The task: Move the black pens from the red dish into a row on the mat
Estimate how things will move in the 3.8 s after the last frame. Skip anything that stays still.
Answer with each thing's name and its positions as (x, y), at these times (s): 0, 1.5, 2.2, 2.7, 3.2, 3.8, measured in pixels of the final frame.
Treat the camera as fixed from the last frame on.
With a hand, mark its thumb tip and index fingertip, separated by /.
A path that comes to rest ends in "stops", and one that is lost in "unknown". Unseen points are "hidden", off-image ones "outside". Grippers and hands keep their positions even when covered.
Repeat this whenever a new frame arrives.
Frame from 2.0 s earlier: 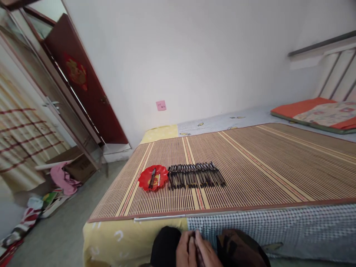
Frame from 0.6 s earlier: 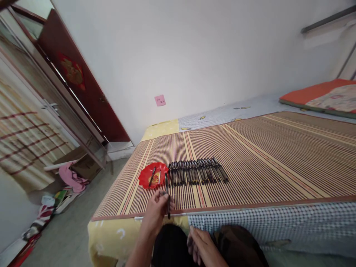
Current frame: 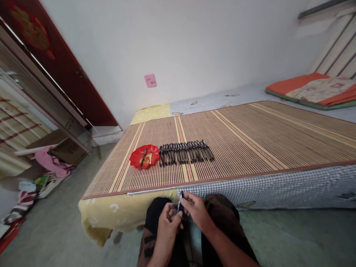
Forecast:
black pen: (180, 204) (183, 209) (184, 218) (186, 218) (186, 228) (183, 212)
left hand: (183, 209)/(179, 210) (187, 212)/(185, 217) (184, 210)/(188, 219) (187, 213)/(191, 221) (186, 215)/(189, 228) (191, 210)/(189, 217)
right hand: (180, 198)/(184, 205) (183, 199)/(184, 202) (184, 199)/(185, 203) (186, 196)/(187, 199) (209, 180)/(210, 182) (197, 187)/(196, 191)

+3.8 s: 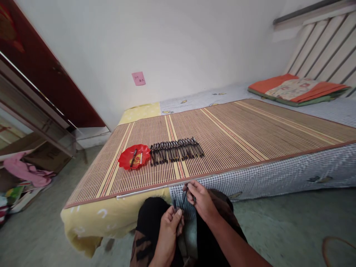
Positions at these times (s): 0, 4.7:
black pen: (175, 210) (204, 144)
left hand: (183, 207)/(182, 214) (190, 190)/(192, 198)
right hand: (188, 184)/(188, 188) (204, 146)/(202, 145)

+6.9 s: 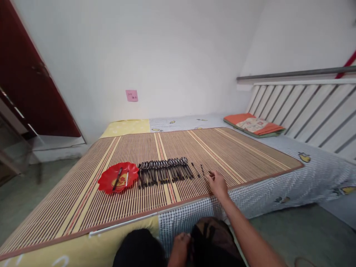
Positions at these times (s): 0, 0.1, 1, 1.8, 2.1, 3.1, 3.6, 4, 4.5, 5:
right hand: (207, 177)/(207, 174) (206, 175)/(207, 173) (199, 173)/(196, 173) (197, 173)/(195, 173) (198, 174)/(196, 174) (172, 234)/(175, 240) (168, 236)/(170, 241) (173, 228)/(171, 233) (193, 204)/(194, 207) (196, 199)/(197, 204)

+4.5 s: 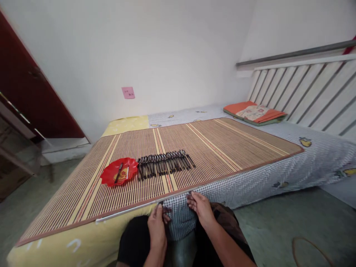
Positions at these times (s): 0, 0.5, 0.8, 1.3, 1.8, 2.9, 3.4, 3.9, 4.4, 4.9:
left hand: (162, 203)/(165, 208) (163, 200)/(164, 205) (162, 200)/(163, 204) (163, 200)/(163, 204) (162, 200)/(161, 204) (161, 200)/(160, 203) (165, 197)/(164, 201) (174, 194)/(173, 197) (179, 190)/(180, 195) (151, 206)/(150, 212)
right hand: (190, 191)/(191, 195) (192, 187)/(194, 192) (195, 186)/(196, 191) (194, 186)/(197, 191) (195, 185)/(197, 190) (193, 186)/(197, 191) (196, 186)/(200, 189) (203, 182)/(206, 185) (208, 180)/(211, 183) (196, 188)/(198, 191)

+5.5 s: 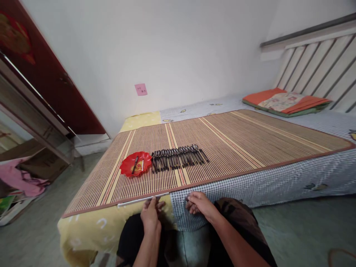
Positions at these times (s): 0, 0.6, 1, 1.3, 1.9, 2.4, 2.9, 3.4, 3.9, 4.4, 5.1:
black pen: (135, 165) (135, 165) (135, 165) (135, 165) (135, 165) (135, 165) (135, 165) (136, 161) (147, 172) (164, 191) (184, 200)
long thin white stick: (144, 199) (144, 199) (152, 198) (159, 195) hidden hidden hidden hidden hidden hidden hidden
left hand: (157, 195)/(153, 198) (155, 191)/(151, 197) (163, 193)/(158, 196) (168, 190)/(164, 194) (168, 192)/(165, 193) (175, 201)/(171, 206) (140, 181)/(140, 183) (136, 164)/(133, 166) unknown
right hand: (186, 197)/(189, 200) (183, 197)/(186, 201) (182, 198)/(185, 202) (183, 198)/(186, 201) (183, 197)/(186, 201) (181, 201)/(183, 206) (183, 213)/(185, 219) (181, 210)/(184, 214) (180, 210)/(183, 215) (174, 205)/(177, 213) (184, 186)/(184, 191)

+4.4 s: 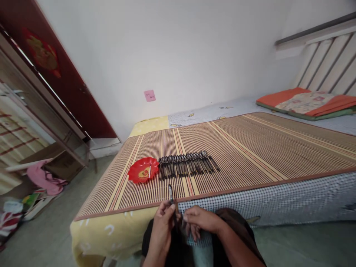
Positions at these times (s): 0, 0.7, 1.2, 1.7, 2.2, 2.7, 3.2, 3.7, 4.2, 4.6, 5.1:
black pen: (171, 202) (192, 214) (190, 218) (191, 219) (189, 226) (189, 229) (190, 228) (190, 232) (190, 235) (185, 226) (188, 225)
left hand: (176, 205)/(172, 204) (194, 221)/(192, 230) (193, 220)/(190, 225) (192, 221)/(191, 227) (188, 218)/(192, 230) (188, 218)/(193, 226) (190, 220)/(192, 225) (189, 220)/(196, 232) (190, 223)/(195, 238) (195, 225)/(194, 233) (196, 225)/(198, 229)
right hand: (182, 217)/(185, 226) (193, 197)/(193, 203) (190, 207)/(193, 208) (190, 208)/(192, 211) (188, 208)/(190, 211) (189, 210)/(188, 212) (189, 209)/(188, 212) (191, 207)/(189, 209) (220, 186)/(220, 186) (198, 201)/(196, 204) (194, 201)/(194, 203)

